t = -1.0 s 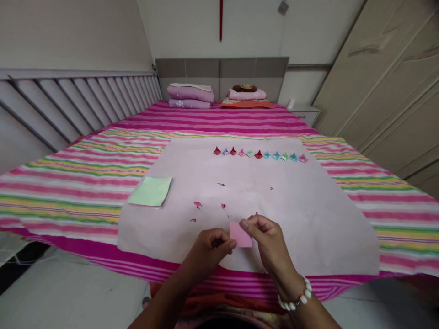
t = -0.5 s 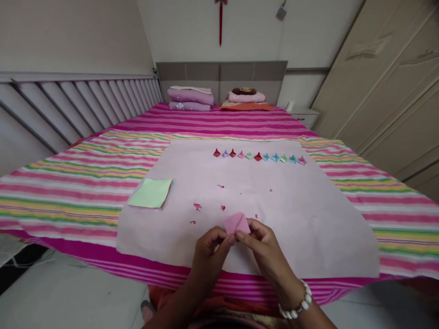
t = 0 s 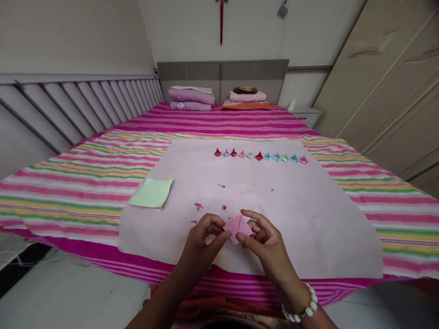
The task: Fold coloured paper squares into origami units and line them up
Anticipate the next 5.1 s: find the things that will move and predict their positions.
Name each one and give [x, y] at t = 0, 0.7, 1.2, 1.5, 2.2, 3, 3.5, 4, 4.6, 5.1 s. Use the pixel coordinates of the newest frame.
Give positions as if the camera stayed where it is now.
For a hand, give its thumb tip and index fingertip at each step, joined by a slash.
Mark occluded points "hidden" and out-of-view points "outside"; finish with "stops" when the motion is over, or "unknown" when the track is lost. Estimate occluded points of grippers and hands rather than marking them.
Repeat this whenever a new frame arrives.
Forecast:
pink folded paper square: [237, 228] [239, 227] [240, 232] [239, 232] [238, 228] [235, 231] [238, 235] [239, 236] [235, 235] [234, 237]
left hand: [227, 231]/[223, 229] [228, 228]/[227, 223] [239, 231]/[237, 232] [237, 229]/[238, 230] [240, 239]/[233, 237] [234, 236]/[235, 228] [245, 237]/[241, 236] [243, 237]/[239, 239] [243, 235]/[240, 235] [241, 235]/[240, 233]
right hand: [238, 234]/[241, 212] [238, 232]/[240, 223] [242, 234]/[239, 225] [244, 233]/[241, 228] [246, 238]/[242, 233] [249, 237]/[244, 231] [251, 234]/[247, 232] [248, 234]/[247, 238] [242, 236]/[244, 236] [243, 230]/[242, 239]

